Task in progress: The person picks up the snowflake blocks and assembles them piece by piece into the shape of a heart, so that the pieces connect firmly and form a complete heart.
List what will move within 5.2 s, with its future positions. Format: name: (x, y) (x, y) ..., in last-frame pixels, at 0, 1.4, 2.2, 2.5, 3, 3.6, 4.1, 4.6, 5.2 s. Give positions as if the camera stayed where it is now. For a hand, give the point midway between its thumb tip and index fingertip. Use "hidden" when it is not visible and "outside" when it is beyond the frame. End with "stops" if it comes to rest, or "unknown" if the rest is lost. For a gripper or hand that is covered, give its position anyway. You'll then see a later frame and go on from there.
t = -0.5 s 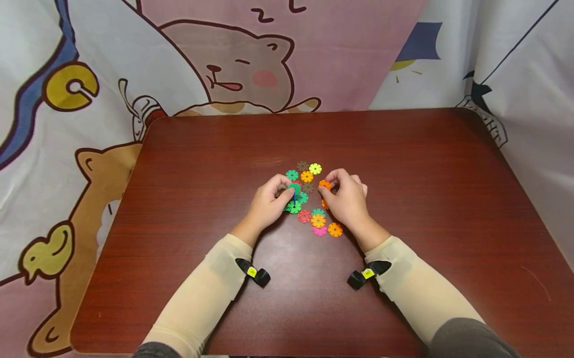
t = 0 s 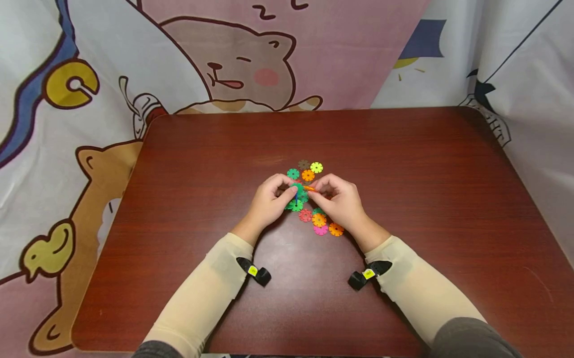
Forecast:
green snowflake block: (304, 198) (304, 198) (304, 198) (304, 198) (304, 198) (304, 198) (306, 198) (316, 185) (316, 189)

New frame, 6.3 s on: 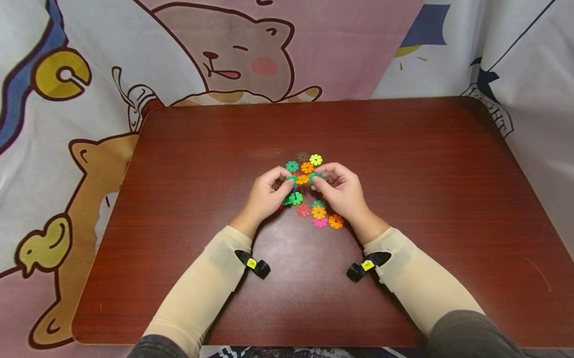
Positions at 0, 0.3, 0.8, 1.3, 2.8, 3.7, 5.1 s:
multicolored snowflake block chain: (294, 191) (294, 191) (293, 191) (293, 190) (296, 196) (294, 202) (292, 204)
orange snowflake block: (303, 179) (303, 179) (303, 180) (303, 180) (303, 185) (300, 188) (293, 189)
green snowflake block: (315, 177) (316, 176) (315, 176) (315, 176) (312, 182) (307, 181) (299, 183)
right hand: (321, 176) (321, 175) (320, 176) (320, 176) (318, 181) (313, 180) (333, 187)

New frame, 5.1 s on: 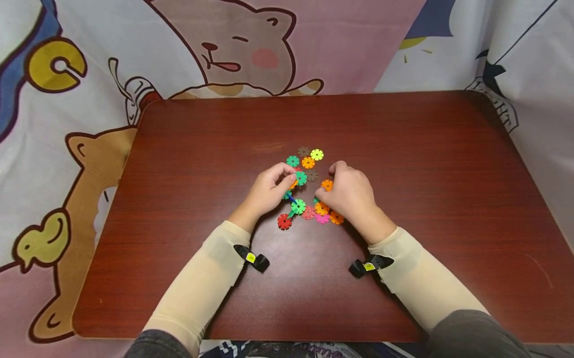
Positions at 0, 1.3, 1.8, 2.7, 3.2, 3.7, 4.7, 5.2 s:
orange snowflake block: (327, 185) (312, 180) (309, 181) (308, 183) (308, 182) stops
right hand: (335, 182) (316, 181) (312, 183) (311, 187) (315, 177) (314, 180) (318, 181) (323, 171)

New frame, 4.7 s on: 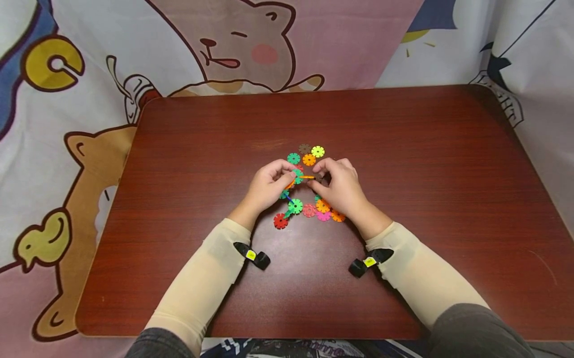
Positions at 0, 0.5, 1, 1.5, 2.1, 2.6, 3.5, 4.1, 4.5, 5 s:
brown snowflake block: (320, 176) (317, 176) (316, 175) (316, 177) (315, 176) (314, 176) (310, 174) (308, 170) stops
orange snowflake block: (309, 159) (309, 159) (309, 159) (309, 159) (309, 159) (309, 159) (308, 161) (315, 173) (316, 173) (322, 165)
right hand: (319, 178) (324, 168) (323, 169) (324, 171) (321, 172) (319, 172) (319, 171) (321, 174) (323, 175) (329, 165)

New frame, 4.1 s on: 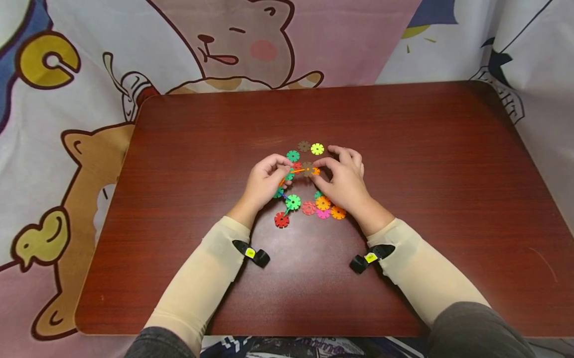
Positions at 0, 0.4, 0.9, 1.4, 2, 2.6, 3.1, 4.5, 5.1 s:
multicolored snowflake block chain: (285, 195) (285, 195) (285, 194) (285, 193) (283, 193) (285, 195) (286, 207) stops
green snowflake block: (290, 175) (290, 175) (289, 174) (288, 173) (286, 175) (288, 179) (280, 181) hidden hidden
orange snowflake block: (315, 171) (316, 171) (322, 162) (318, 162) (313, 167) (314, 168) (307, 170) (301, 166) (301, 166)
coral red snowflake block: (309, 208) (309, 208) (309, 208) (309, 208) (309, 208) (309, 208) (309, 208) (308, 197) (305, 192)
left hand: (297, 167) (296, 167) (295, 166) (294, 165) (294, 165) (298, 170) (307, 174) (301, 168) (302, 168)
right hand: (320, 171) (323, 173) (329, 163) (326, 164) (319, 169) (319, 167) (315, 169) (311, 199) (310, 196)

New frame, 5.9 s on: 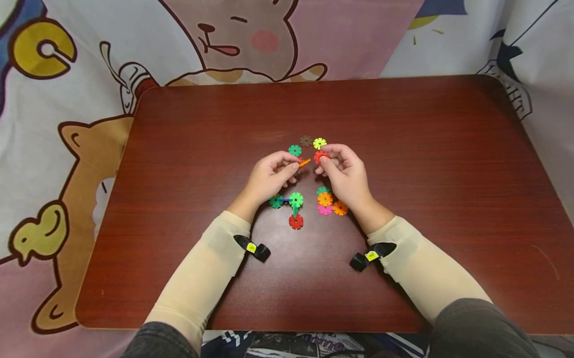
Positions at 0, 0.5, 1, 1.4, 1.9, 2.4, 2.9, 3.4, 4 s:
multicolored snowflake block chain: (286, 200) (286, 201) (285, 201) (285, 201) (284, 200) (290, 173) (290, 160) (291, 160) (284, 153)
green snowflake block: hidden hidden hidden hidden hidden (284, 161) (298, 144) (299, 144) (292, 139)
orange snowflake block: hidden hidden hidden hidden hidden (297, 159) (310, 143) (309, 145) (302, 144)
brown snowflake block: hidden hidden hidden hidden hidden (306, 157) (320, 143) (319, 145) (310, 150)
orange snowflake block: (305, 162) (304, 164) (306, 167) (305, 167) (305, 169) (315, 156) (330, 144) (331, 147) (319, 153)
coral red snowflake block: (321, 157) (317, 160) (316, 164) (313, 164) (311, 166) (324, 154) (339, 145) (339, 145) (326, 156)
left hand: (306, 164) (307, 165) (309, 169) (308, 169) (308, 170) (300, 153) (304, 159) (303, 161) (294, 153)
right hand: (327, 155) (324, 156) (321, 158) (319, 158) (319, 161) (333, 148) (350, 137) (345, 142) (333, 162)

